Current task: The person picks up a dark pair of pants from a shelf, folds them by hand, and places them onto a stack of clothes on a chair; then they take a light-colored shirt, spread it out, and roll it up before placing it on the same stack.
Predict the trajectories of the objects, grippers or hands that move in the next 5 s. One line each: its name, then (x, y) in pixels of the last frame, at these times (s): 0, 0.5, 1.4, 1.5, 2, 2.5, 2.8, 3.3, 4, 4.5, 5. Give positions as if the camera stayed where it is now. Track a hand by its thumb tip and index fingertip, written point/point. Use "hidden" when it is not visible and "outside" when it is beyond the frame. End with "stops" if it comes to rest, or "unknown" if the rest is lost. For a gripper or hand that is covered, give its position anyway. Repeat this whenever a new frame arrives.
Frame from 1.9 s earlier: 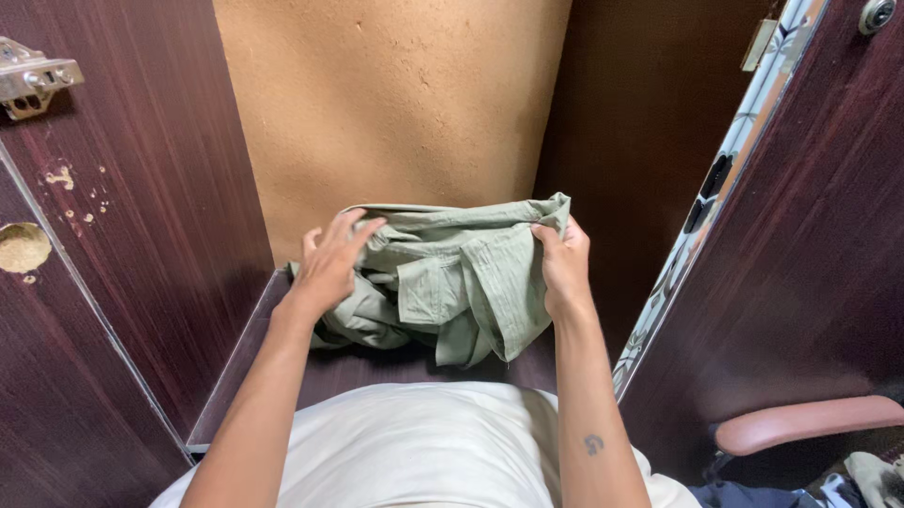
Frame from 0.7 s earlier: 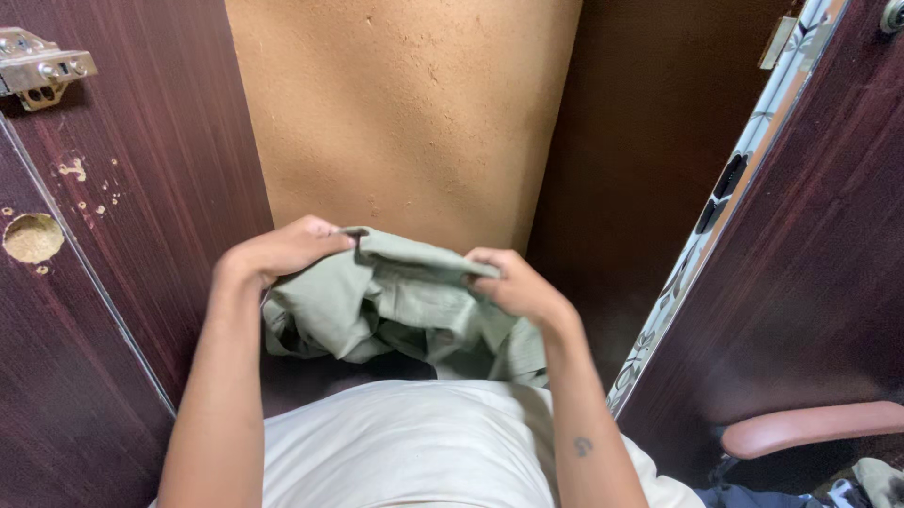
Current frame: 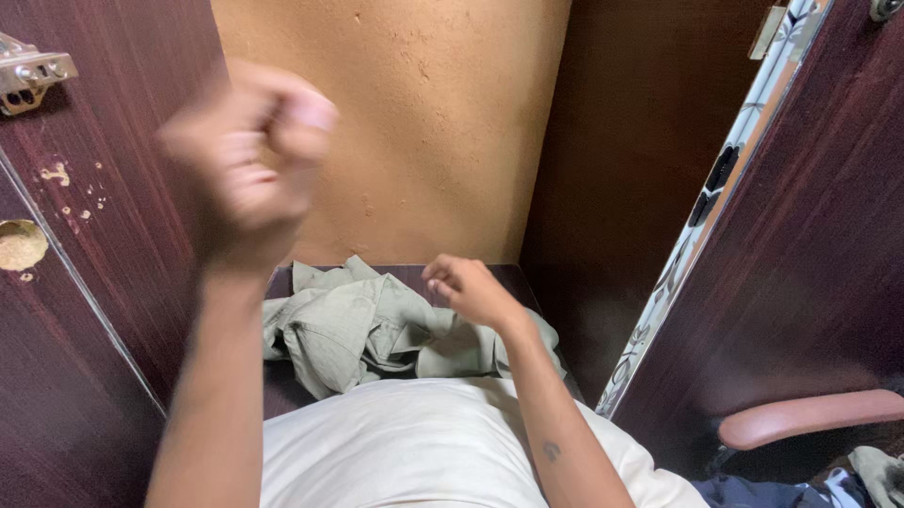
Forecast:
light sage-green shirt: (388, 329) (391, 339) (408, 335) (407, 334) (395, 336) (405, 313) (409, 302) (404, 238) (405, 182) (395, 187) (393, 155)
left hand: (345, 138)/(345, 138) (466, 210)/(440, 212) (403, 323)/(369, 275) (362, 342)/(347, 311) (306, 276)/(304, 266) (336, 232)/(341, 237) (283, 232)/(291, 225) (270, 101)/(285, 105) outside (211, 16)/(196, 32) outside
right hand: (434, 283)/(428, 273) (441, 335)/(425, 329) (444, 331)/(455, 328) (446, 333)/(457, 326) (449, 350)/(463, 297) (471, 294)/(482, 288) (507, 229)/(515, 220) (526, 144)/(531, 140) (530, 85)/(558, 58) (586, 63)/(598, 59) (570, 3)/outside

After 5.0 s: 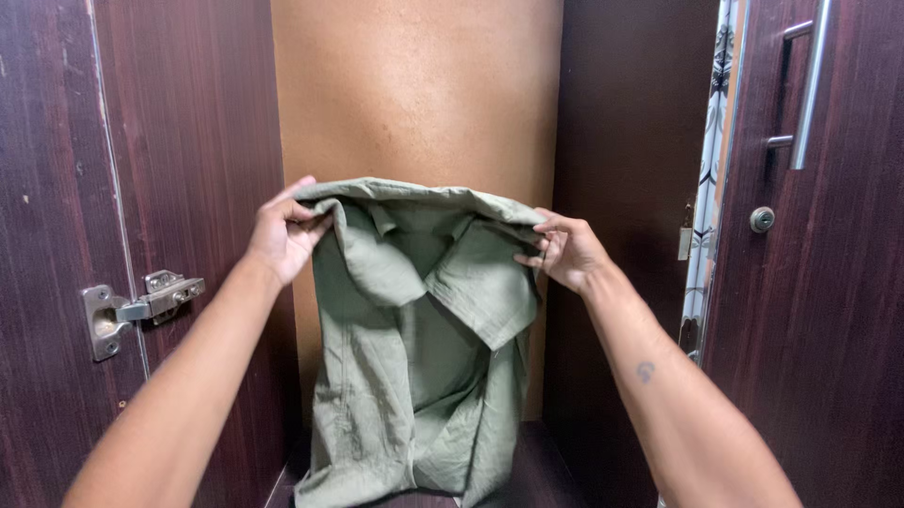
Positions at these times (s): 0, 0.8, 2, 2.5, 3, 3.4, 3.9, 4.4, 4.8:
light sage-green shirt: (421, 332) (430, 462) (436, 342) (444, 358) (434, 370) (432, 377) (429, 392) (446, 404) (451, 377)
left hand: (306, 207)/(315, 174) (347, 426)/(344, 450) (325, 234)/(312, 200) (362, 276)/(336, 225) (338, 291)/(325, 256) (338, 286)/(337, 273) (328, 300)/(331, 299) (410, 289)/(397, 272) (453, 236)/(436, 241)
right hand: (536, 225)/(526, 213) (506, 424)/(522, 435) (550, 224)/(555, 205) (531, 246)/(546, 223) (548, 263)/(553, 251) (540, 269)/(558, 265) (530, 287)/(540, 287) (478, 283)/(503, 269) (472, 216)/(443, 243)

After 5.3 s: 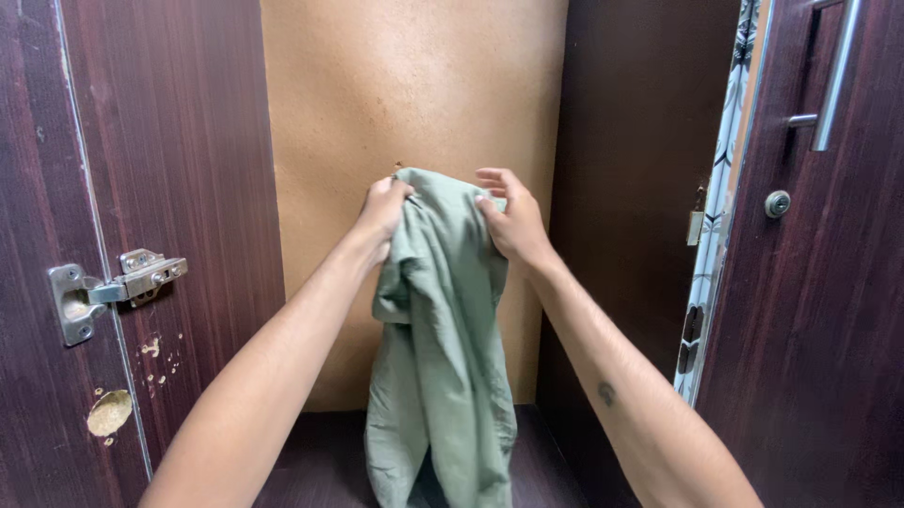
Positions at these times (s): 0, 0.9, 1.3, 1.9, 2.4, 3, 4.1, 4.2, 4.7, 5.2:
light sage-green shirt: (444, 332) (457, 325) (445, 324) (428, 344) (432, 354) (453, 366) (462, 350) (457, 383) (445, 461) (446, 469)
left hand: (410, 190)/(418, 191) (392, 179)/(404, 174) (409, 172)/(399, 179) (435, 219)/(387, 181) (445, 221)/(415, 186) (483, 241)/(455, 184) (464, 345)/(461, 339) (443, 370)/(444, 365) (431, 439)/(371, 364) (430, 454)/(399, 373)
right hand: (479, 197)/(482, 175) (509, 165)/(516, 159) (513, 178)/(515, 171) (447, 219)/(465, 180) (456, 207)/(481, 196) (479, 212)/(500, 201) (454, 267)/(471, 263) (454, 299)/(470, 296) (449, 387)/(460, 386) (432, 406)/(449, 407)

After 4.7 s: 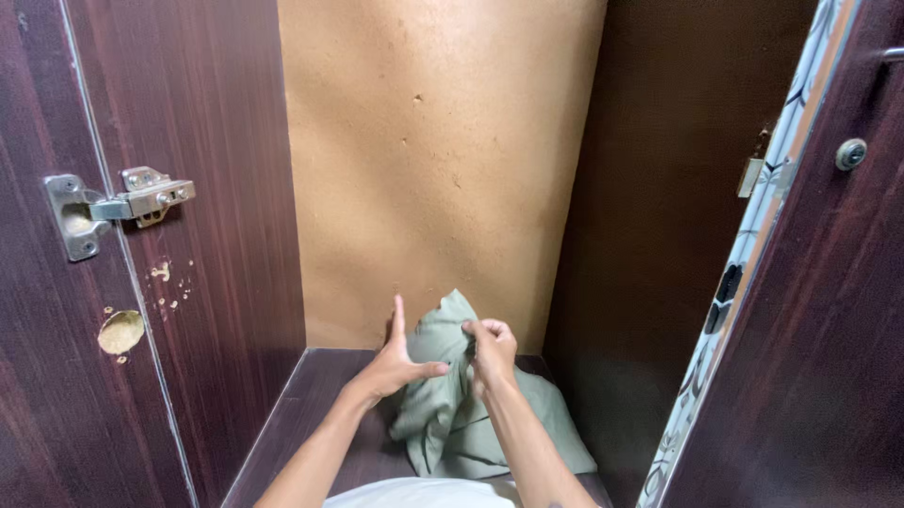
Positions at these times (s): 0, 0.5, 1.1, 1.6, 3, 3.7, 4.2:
left hand: (448, 373)/(389, 296) (445, 387)/(418, 308) (441, 382)/(458, 326) (471, 398)/(452, 318) (460, 447)/(456, 336) (444, 372)/(430, 316) (474, 409)/(452, 312)
right hand: (467, 325)/(479, 325) (450, 342)/(466, 344) (462, 342)/(460, 356) (478, 335)/(456, 342) (468, 357)/(469, 355) (462, 342)/(444, 341) (468, 357)/(451, 344)

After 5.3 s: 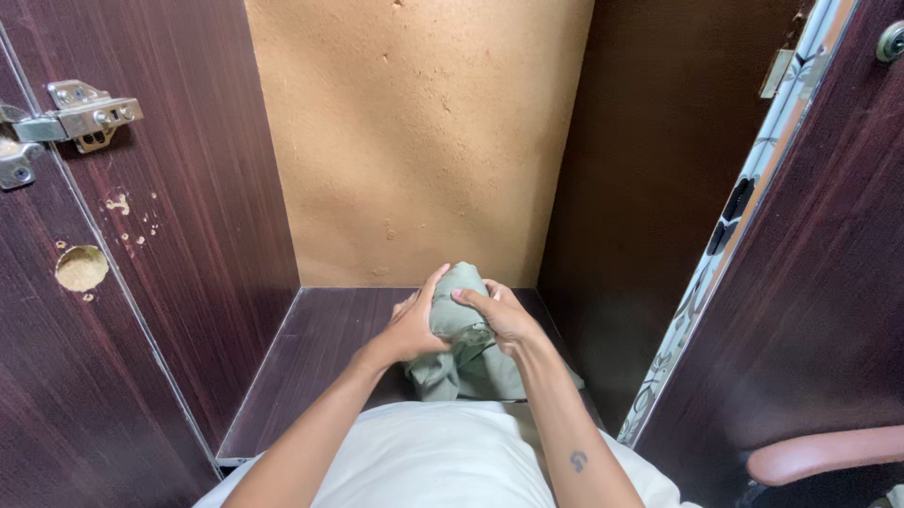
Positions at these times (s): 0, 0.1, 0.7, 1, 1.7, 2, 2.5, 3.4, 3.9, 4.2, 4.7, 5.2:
left hand: (461, 349)/(441, 262) (460, 333)/(444, 265) (471, 360)/(444, 250) (469, 345)/(456, 258) (461, 368)/(444, 266) (444, 318)/(445, 264) (459, 340)/(443, 255) (467, 348)/(461, 268) (451, 332)/(450, 268) (438, 324)/(445, 267) (471, 356)/(454, 249) (464, 351)/(457, 272)
right hand: (455, 292)/(459, 285) (458, 290)/(465, 281) (472, 284)/(447, 284) (476, 282)/(447, 282) (456, 289)/(478, 277) (462, 278)/(481, 269) (472, 276)/(458, 272) (445, 291)/(462, 287) (463, 290)/(482, 276) (461, 286)/(472, 274) (478, 282)/(445, 288) (448, 298)/(463, 291)

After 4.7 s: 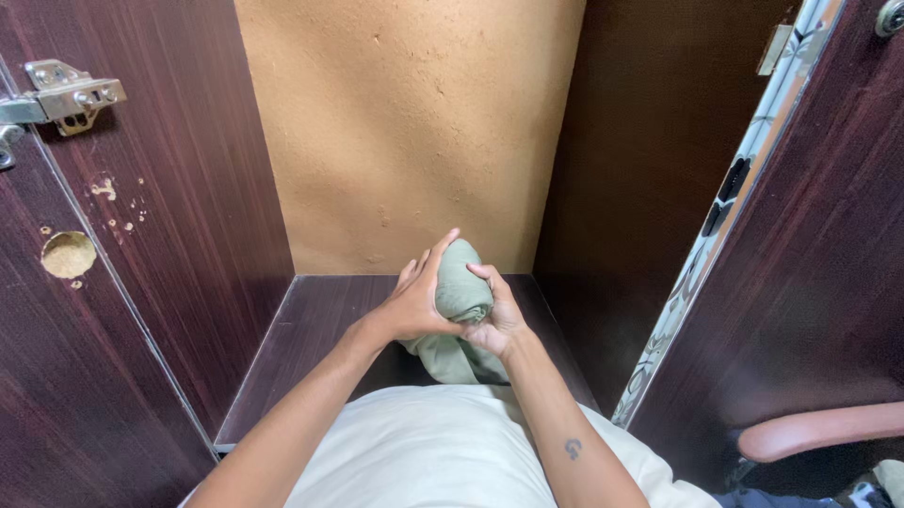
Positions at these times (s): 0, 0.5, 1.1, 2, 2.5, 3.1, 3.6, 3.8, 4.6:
light sage-green shirt: (460, 299) (457, 311) (466, 295) (462, 289) (458, 304) (458, 290) (471, 287) (474, 287) (472, 296)
left hand: (469, 339)/(450, 231) (461, 334)/(454, 255) (442, 312)/(447, 247) (479, 324)/(454, 222) (466, 334)/(458, 240) (431, 295)/(441, 253) (460, 321)/(444, 235) (480, 336)/(446, 223) (473, 336)/(468, 239)
right hand: (474, 264)/(442, 271) (445, 281)/(460, 274) (465, 271)/(481, 252) (478, 251)/(444, 260) (446, 283)/(459, 263) (470, 267)/(488, 252) (487, 261)/(469, 263) (494, 259)/(462, 260) (464, 280)/(474, 262)

